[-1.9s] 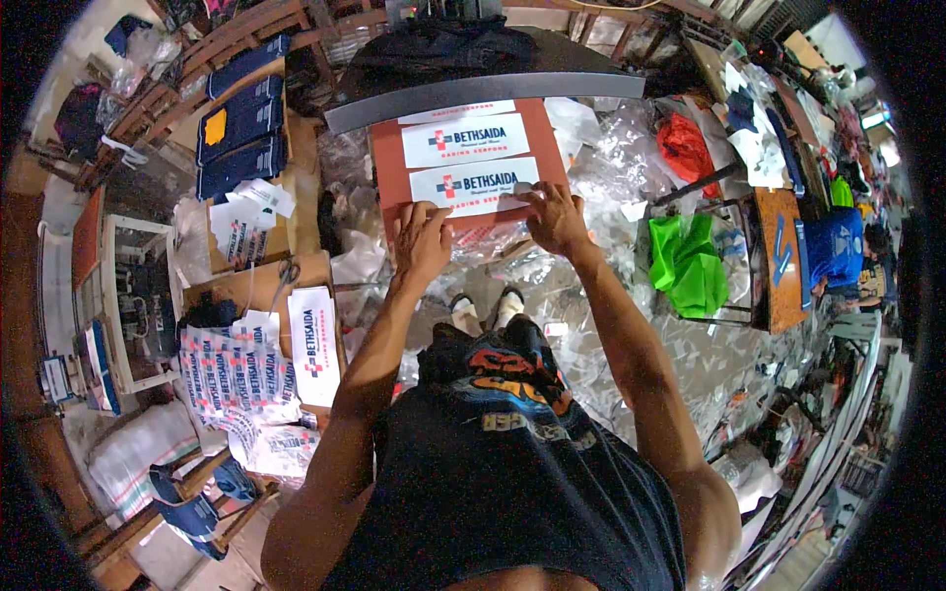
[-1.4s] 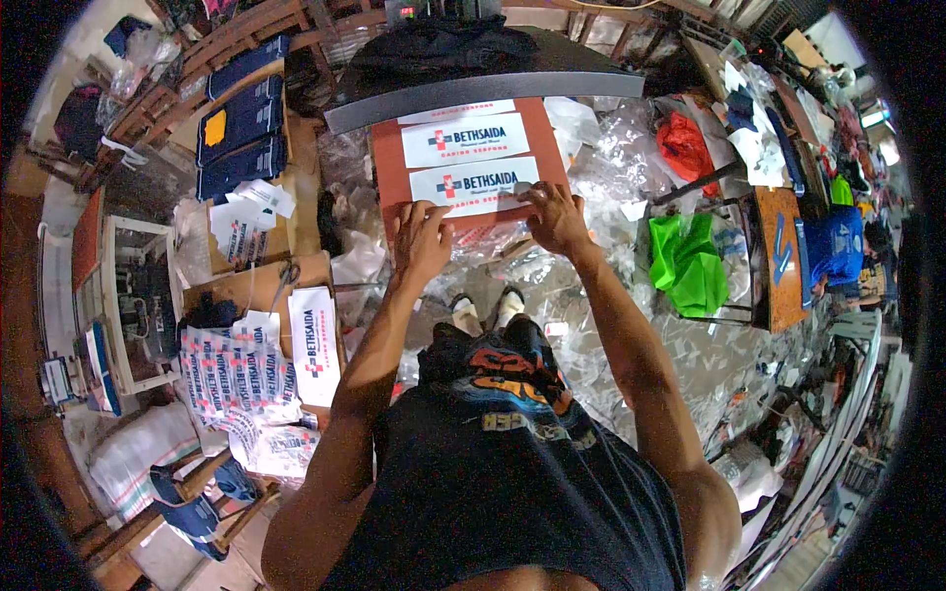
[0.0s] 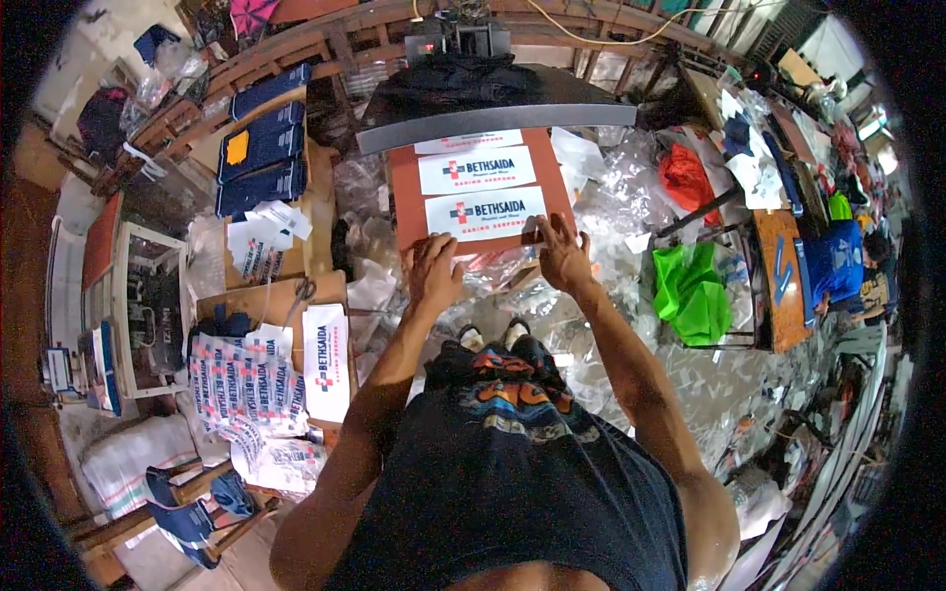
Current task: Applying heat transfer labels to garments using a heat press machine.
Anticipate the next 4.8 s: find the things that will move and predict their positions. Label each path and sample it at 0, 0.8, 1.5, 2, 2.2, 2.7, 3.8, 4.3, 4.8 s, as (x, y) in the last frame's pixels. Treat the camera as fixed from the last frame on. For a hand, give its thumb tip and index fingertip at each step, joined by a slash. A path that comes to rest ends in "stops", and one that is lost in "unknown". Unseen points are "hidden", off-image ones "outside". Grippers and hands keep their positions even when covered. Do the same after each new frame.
heat press upper plate with lever handle: (495, 100) (495, 100) (495, 100) (489, 101) (488, 106) (485, 137) (490, 161) (492, 184) (493, 175)
black cloth: (458, 84) (458, 84) (458, 84) (458, 84) (458, 84) (458, 84) (425, 174) (434, 155) (438, 165)
left hand: (458, 265)/(452, 239) (458, 256)/(452, 240) (427, 324)/(425, 322) (409, 333)/(408, 331) (419, 329)/(416, 328) (426, 308)/(424, 307) (457, 180)/(442, 168) (466, 177)/(444, 154) (465, 172)/(447, 149)
right hand: (543, 255)/(543, 218) (546, 234)/(538, 208) outside outside outside outside (476, 244)/(510, 213) (477, 223)/(507, 243) (473, 226)/(498, 242)

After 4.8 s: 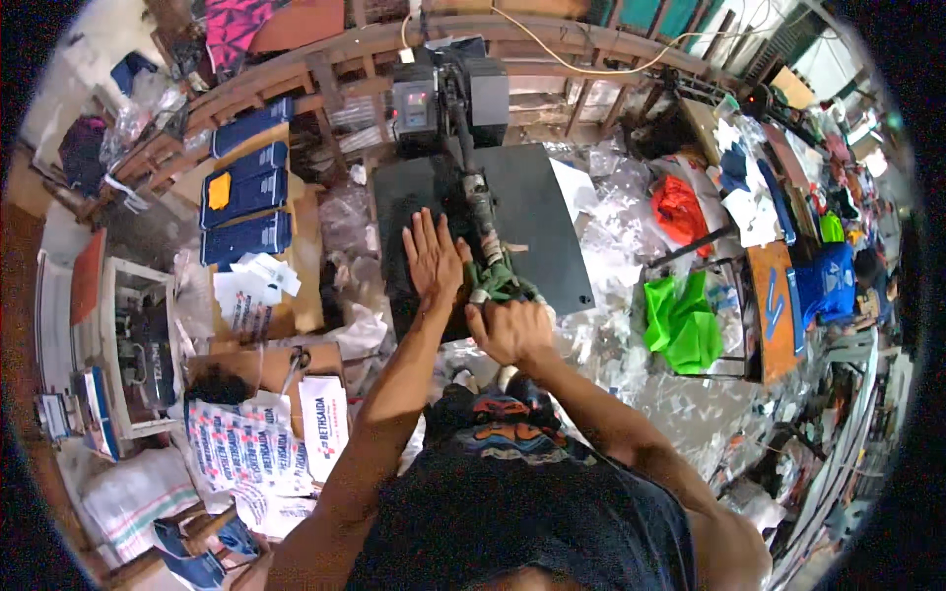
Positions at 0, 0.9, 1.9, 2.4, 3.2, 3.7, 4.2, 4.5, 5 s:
black cloth: (429, 244) (427, 279) (426, 281) (426, 283) stops
left hand: (456, 238)/(436, 213) (450, 254)/(435, 224) (449, 257)/(436, 230) (444, 260)/(432, 232) (451, 259)/(435, 231) (434, 260)/(436, 235) (448, 257)/(436, 233) stops
right hand: (468, 310)/(493, 320) (458, 312)/(482, 303) (464, 313)/(489, 309) (459, 316)/(481, 307) (463, 317)/(487, 311) stops

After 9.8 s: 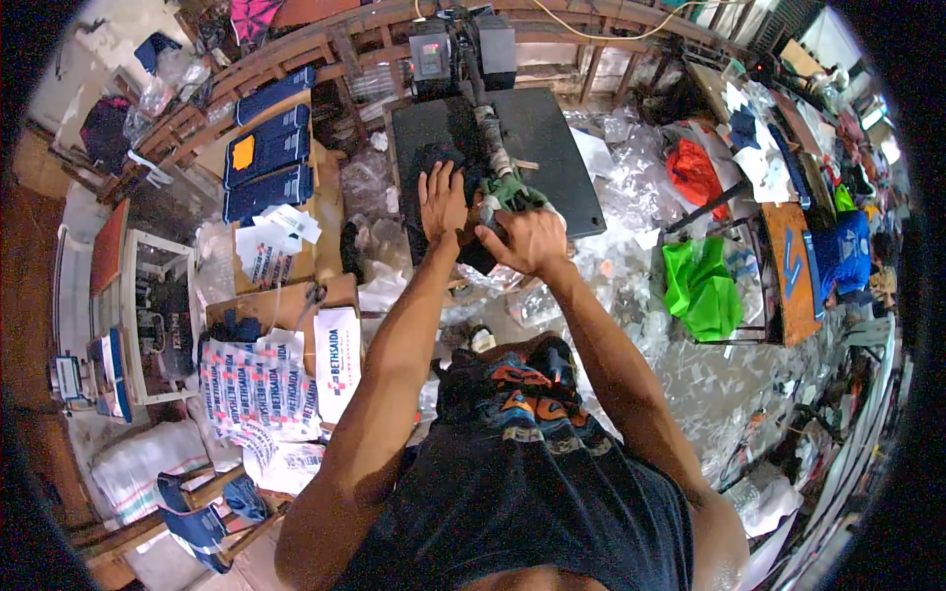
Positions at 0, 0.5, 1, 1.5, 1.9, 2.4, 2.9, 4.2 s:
left hand: (457, 189)/(457, 174) (467, 191)/(457, 170) (453, 189)/(457, 169) (458, 189)/(457, 170) (456, 190)/(455, 170) (456, 192)/(457, 170) (469, 190)/(456, 168) (463, 176)/(450, 145)
right hand: (483, 231)/(509, 232) (514, 191)/(511, 196) (524, 186)/(518, 187) (509, 228)/(510, 219) (505, 228)/(507, 216) (505, 229)/(507, 217) (506, 230)/(506, 212) (480, 238)/(509, 183)

